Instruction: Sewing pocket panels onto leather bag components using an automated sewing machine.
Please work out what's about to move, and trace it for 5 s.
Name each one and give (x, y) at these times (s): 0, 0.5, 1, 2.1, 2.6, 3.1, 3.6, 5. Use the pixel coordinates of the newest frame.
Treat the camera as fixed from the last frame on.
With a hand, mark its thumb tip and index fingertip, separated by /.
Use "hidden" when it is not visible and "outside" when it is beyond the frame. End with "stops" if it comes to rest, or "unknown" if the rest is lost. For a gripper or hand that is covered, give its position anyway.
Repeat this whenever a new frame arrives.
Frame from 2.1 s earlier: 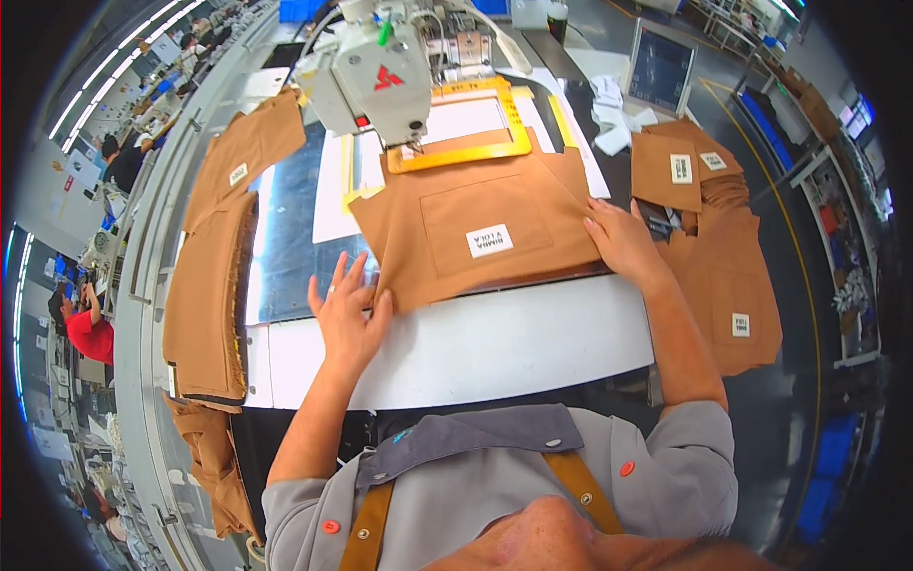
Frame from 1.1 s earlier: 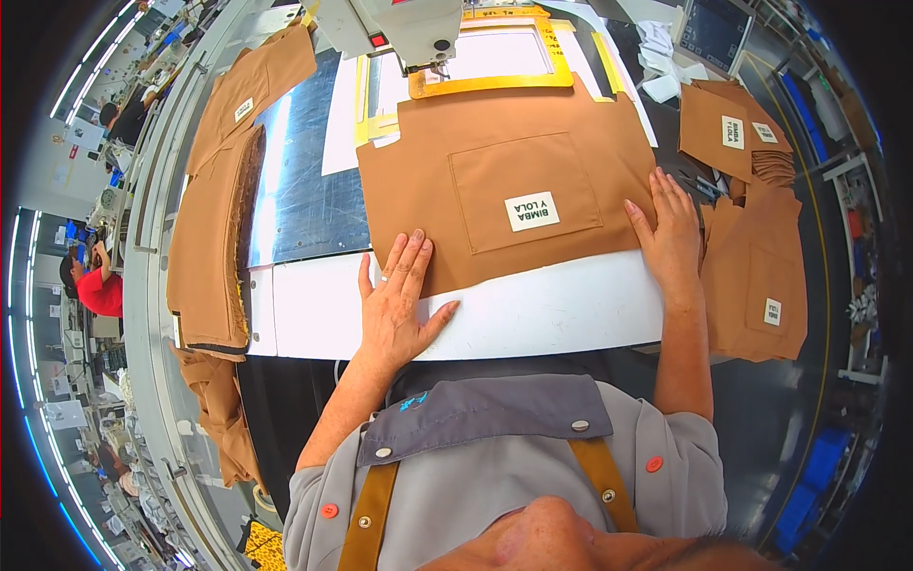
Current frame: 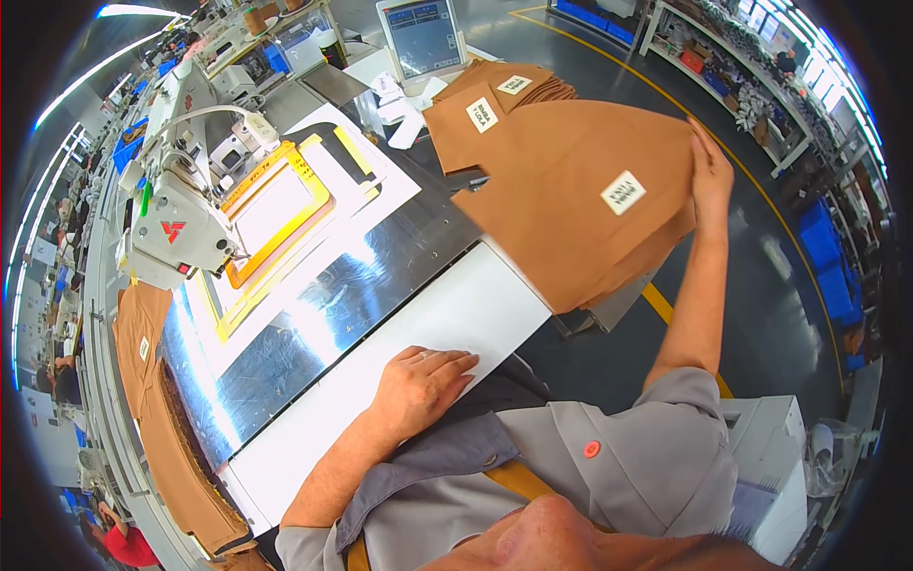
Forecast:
left hand: (466, 379)/(474, 360) (340, 374)/(333, 358) (293, 397)/(288, 384) (283, 273)/(278, 282) (323, 283)/(282, 259) (310, 270)/(272, 258) (312, 265)/(271, 261) (294, 268)/(258, 265)
right hand: (694, 137)/(689, 120) (505, 151)/(503, 138) (413, 139)/(415, 132) (323, 247)/(319, 238) (319, 270)/(309, 236) (318, 262)/(319, 225) (317, 260)/(321, 220) (332, 224)/(353, 187)

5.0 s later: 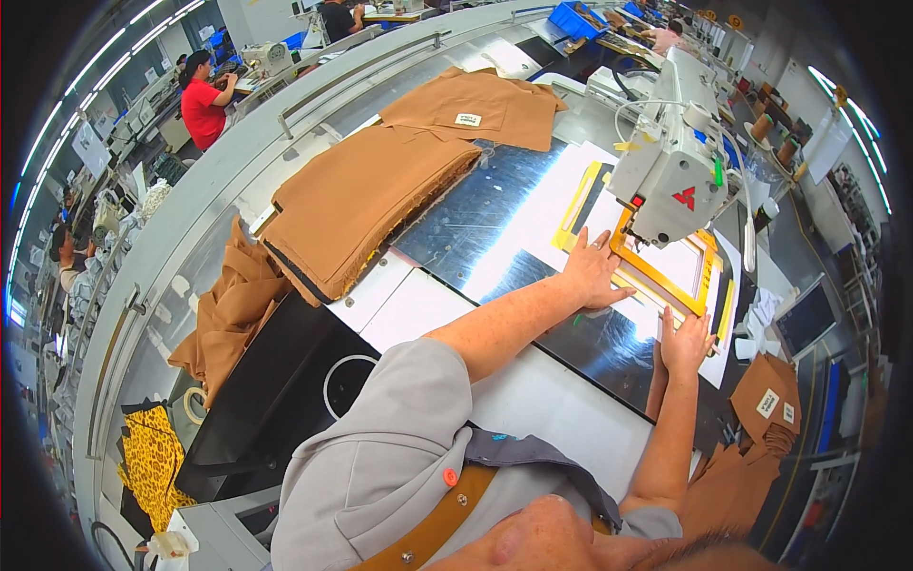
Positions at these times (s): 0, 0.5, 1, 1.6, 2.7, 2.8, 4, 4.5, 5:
plain brown bag panel: (364, 203) (364, 203) (362, 192) (546, 288) (592, 369) (599, 367) (656, 271) (669, 253) (654, 266)
left hand: (631, 293)/(613, 247) (454, 151)/(442, 148) (413, 161)/(409, 158) (575, 386)/(582, 370) (584, 261)/(578, 254) (589, 259)/(583, 253) (619, 195)/(620, 187) (585, 223)/(586, 212) (586, 257)/(580, 223)
right hand: (667, 312)/(693, 315) (678, 312)/(696, 322) (677, 312)/(693, 325) (684, 311)/(689, 316) (669, 354)/(669, 352) (673, 349)/(672, 350) (715, 250)/(716, 253) (720, 305)/(728, 295) (703, 350)/(718, 334)

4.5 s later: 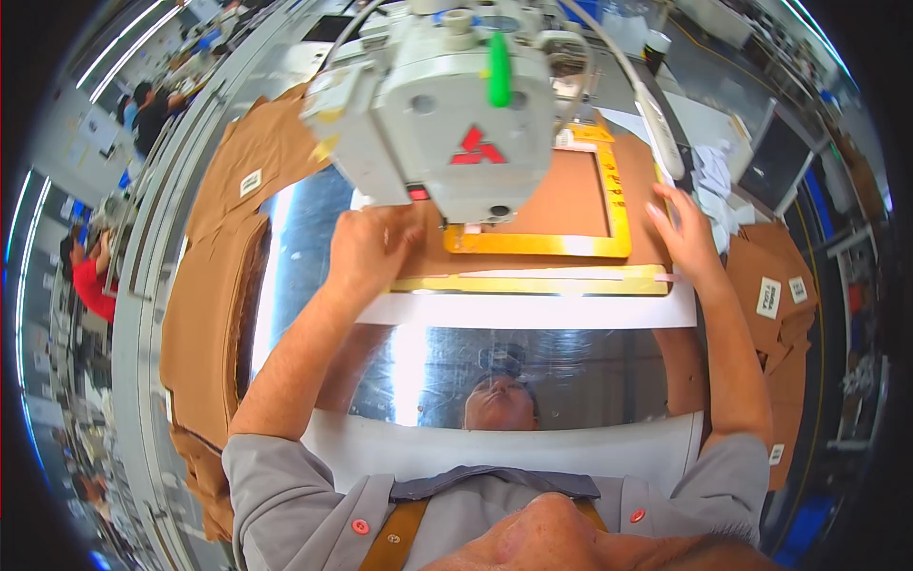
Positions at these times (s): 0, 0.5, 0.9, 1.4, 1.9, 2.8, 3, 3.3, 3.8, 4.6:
plain brown bag panel: (531, 203) (522, 228) (517, 231) (521, 227) (524, 213) (532, 205) (538, 202) (528, 200) (531, 193) (541, 196)
left hand: (405, 227)/(400, 210) (428, 270)/(402, 229) (407, 316)/(392, 268) (412, 307)/(395, 251) (399, 305)/(400, 259) (398, 287)/(396, 257) (402, 283)/(397, 249) (406, 276)/(393, 237) (402, 277)/(390, 243) (390, 270)/(381, 241)
right hand: (649, 207)/(654, 185) (652, 280)/(664, 244) (648, 282)/(658, 240) (646, 282)/(652, 241) (641, 284)/(641, 256) (649, 279)/(656, 251) (652, 283)/(668, 245) (652, 279)/(663, 247) (652, 278)/(660, 251) (645, 280)/(654, 261)

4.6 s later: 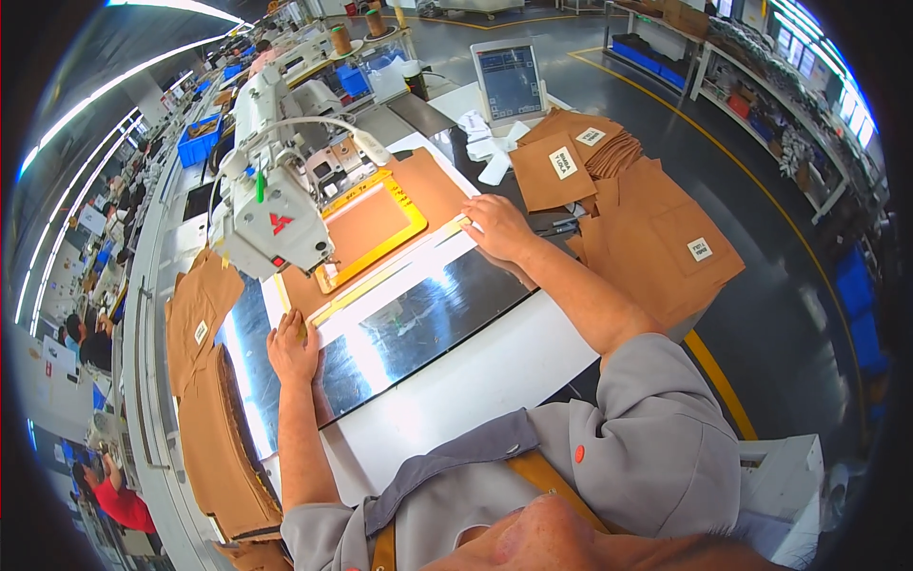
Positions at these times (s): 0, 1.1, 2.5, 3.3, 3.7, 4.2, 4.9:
small brown pocket piece with white label: (551, 173) (554, 169) (419, 296) (370, 229) stops
left hand: (309, 328)/(296, 315) (313, 335)/(299, 313) (390, 308)/(379, 287) (360, 285)/(359, 276) (349, 297)/(339, 281) (351, 292)/(340, 275) (347, 292)/(340, 273)
right hand: (464, 227)/(464, 212) (537, 136)/(539, 130) (389, 268)/(391, 262) (343, 210)/(349, 205) (342, 211)/(342, 208) (339, 220)/(337, 217) (339, 229)/(336, 223)

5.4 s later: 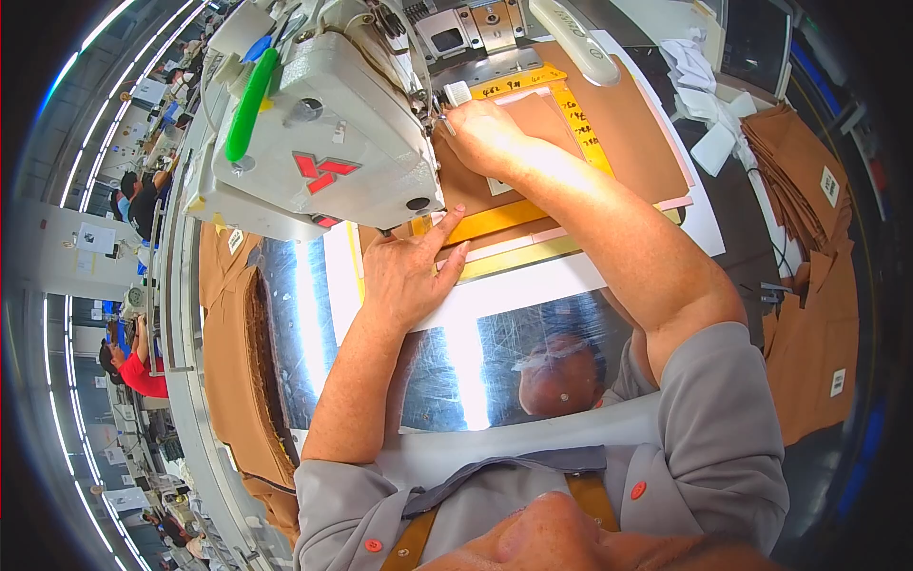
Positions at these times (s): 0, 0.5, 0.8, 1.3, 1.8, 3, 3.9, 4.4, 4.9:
small brown pocket piece with white label: (508, 156) (507, 157) (506, 156) (500, 160) stops
left hand: (458, 251)/(456, 213) (460, 248)/(448, 221) (457, 247)/(448, 220) (388, 218)/(387, 201) (407, 130)/(404, 136) (403, 142)/(394, 139) (410, 135)/(407, 138) (419, 123)/(412, 124) (421, 125)/(413, 121)
right hand: (453, 140)/(440, 130) (443, 135)/(440, 124) (438, 151)/(439, 136) (445, 137)/(438, 128) (439, 134)/(437, 128) (448, 125)/(461, 119) (445, 127)/(452, 117) (450, 127)/(443, 123) (454, 127)/(438, 132)

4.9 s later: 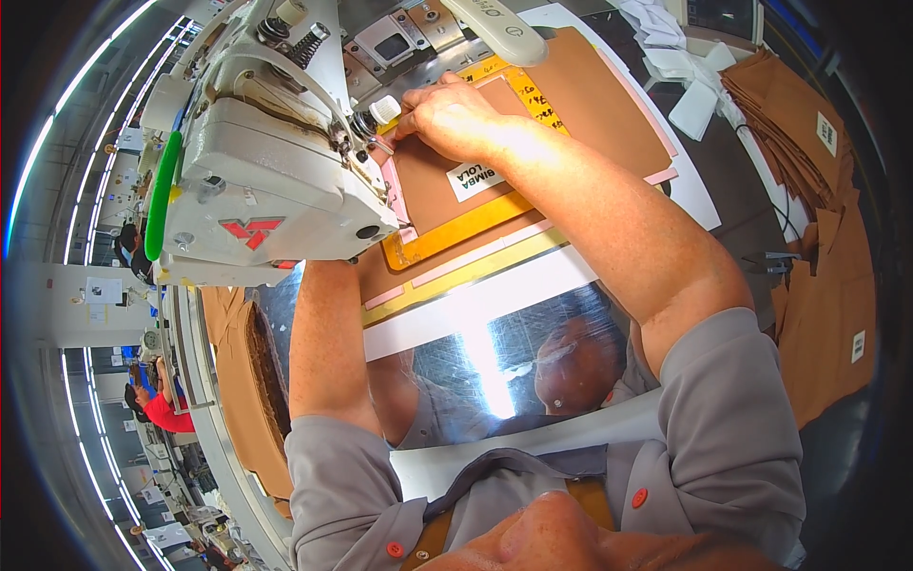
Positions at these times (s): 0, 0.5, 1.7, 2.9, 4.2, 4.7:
left hand: (386, 136)/(378, 134) (390, 162)/(390, 147) (468, 272)/(423, 229) (447, 310)/(408, 269) (507, 267)/(443, 225) (506, 258)/(442, 218)
right hand: (416, 133)/(402, 141) (412, 148)/(402, 148) (434, 213)/(411, 149) (444, 224)/(414, 146) (440, 203)/(430, 153) (436, 199)/(432, 149)

